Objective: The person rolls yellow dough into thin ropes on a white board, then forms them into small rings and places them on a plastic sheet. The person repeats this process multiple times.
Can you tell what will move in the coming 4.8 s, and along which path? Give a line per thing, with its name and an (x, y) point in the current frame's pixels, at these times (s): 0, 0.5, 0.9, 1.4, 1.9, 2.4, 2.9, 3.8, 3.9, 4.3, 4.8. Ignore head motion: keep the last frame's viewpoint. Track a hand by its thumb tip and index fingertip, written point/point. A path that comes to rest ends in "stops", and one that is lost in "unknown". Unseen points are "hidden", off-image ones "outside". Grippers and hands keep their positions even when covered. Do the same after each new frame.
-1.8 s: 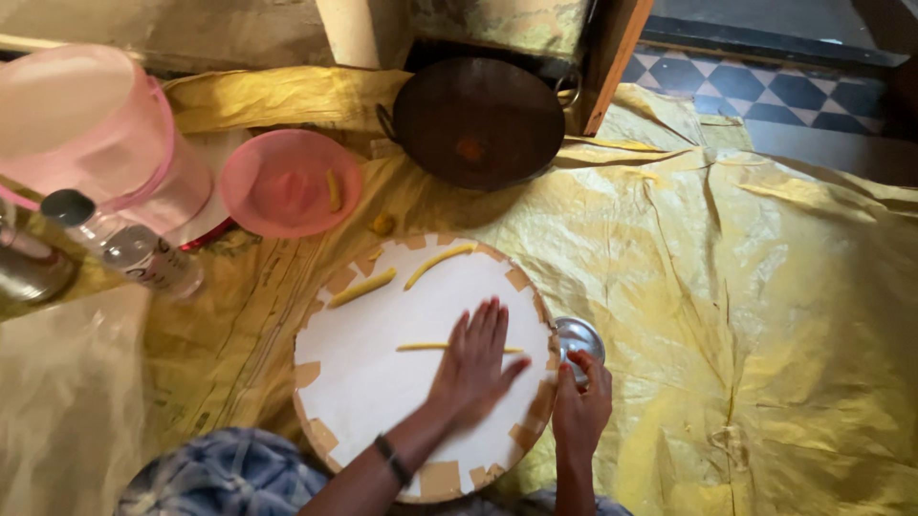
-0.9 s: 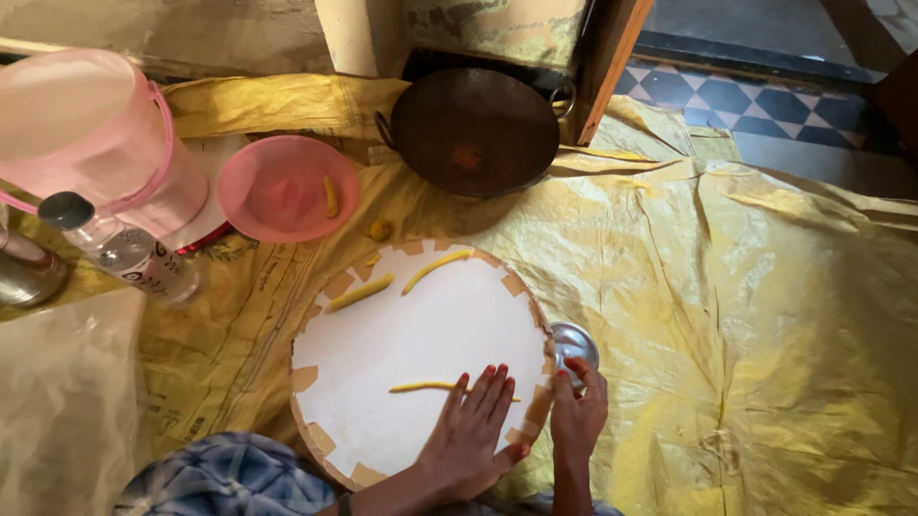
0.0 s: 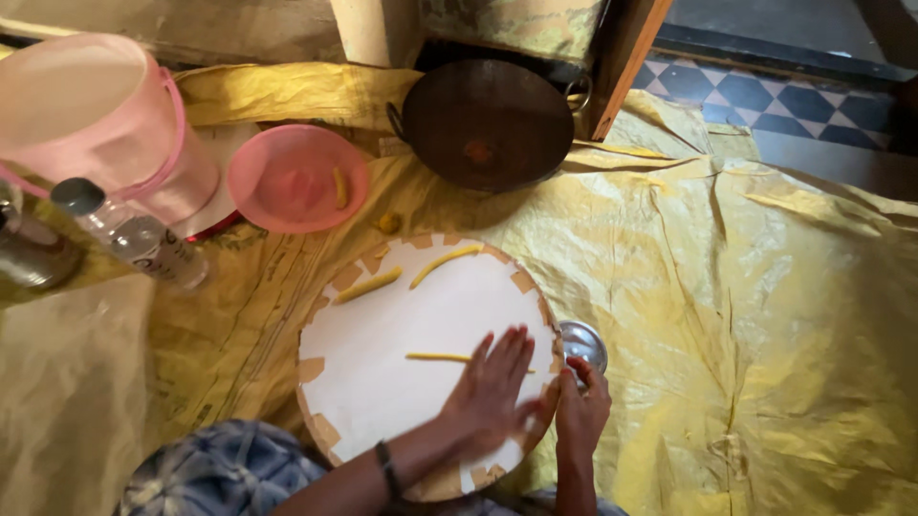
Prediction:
thin yellow dough rope: (468, 360) (471, 336) (471, 334) (461, 378) (472, 328) (470, 372) (481, 332) (476, 335) (476, 335) (470, 338) (464, 345)
left hand: (542, 402)/(529, 338) (555, 334)/(537, 283) (478, 335)/(464, 278) (523, 416)/(502, 351) (556, 295)/(537, 243) (559, 411)/(556, 341) (533, 266)/(515, 220) (432, 323)/(432, 292) (437, 323)/(438, 292) (442, 331)/(446, 301) (448, 348)/(453, 329)
right hand: (569, 370)/(572, 360) (577, 370)/(574, 363) (578, 367)/(576, 358) (584, 368)/(580, 359) (585, 371)/(583, 361) (589, 372)/(587, 362) (597, 373)/(593, 364) (567, 368)/(574, 360) (541, 364)/(547, 351) (485, 353)/(488, 334) (477, 353)/(479, 336)

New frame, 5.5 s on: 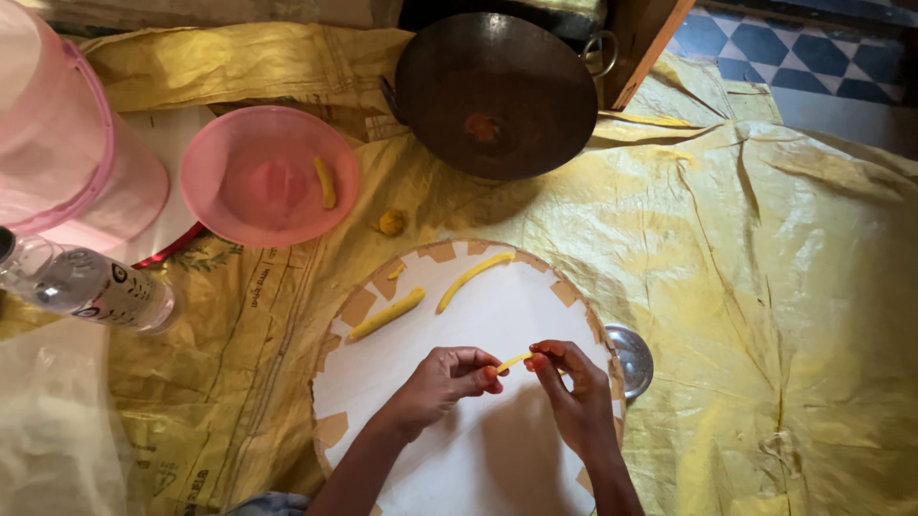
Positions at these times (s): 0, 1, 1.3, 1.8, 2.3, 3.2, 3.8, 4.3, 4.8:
thin yellow dough rope: (514, 361) (507, 365) (511, 372) (506, 383) (529, 391) (510, 394) (513, 391) (513, 392) (494, 384)
small yellow dough ring: hidden hidden hidden hidden (482, 345) (471, 336) (474, 333) (467, 336) (466, 334)
left hand: (494, 370)/(503, 374) (499, 369)/(511, 362) (502, 379)/(512, 366) (494, 390)/(500, 377) (477, 348)/(486, 345) (460, 346)/(471, 341) (458, 342)/(472, 334) (452, 338)/(467, 334) (467, 348)/(471, 336)
right hand: (536, 360)/(534, 350) (504, 389)/(496, 384) (511, 391)/(497, 392) (506, 395)/(498, 396) (523, 377)/(512, 373) (501, 384)/(497, 381) (497, 386)/(495, 381) (494, 386)/(494, 377) (488, 389)/(489, 376)

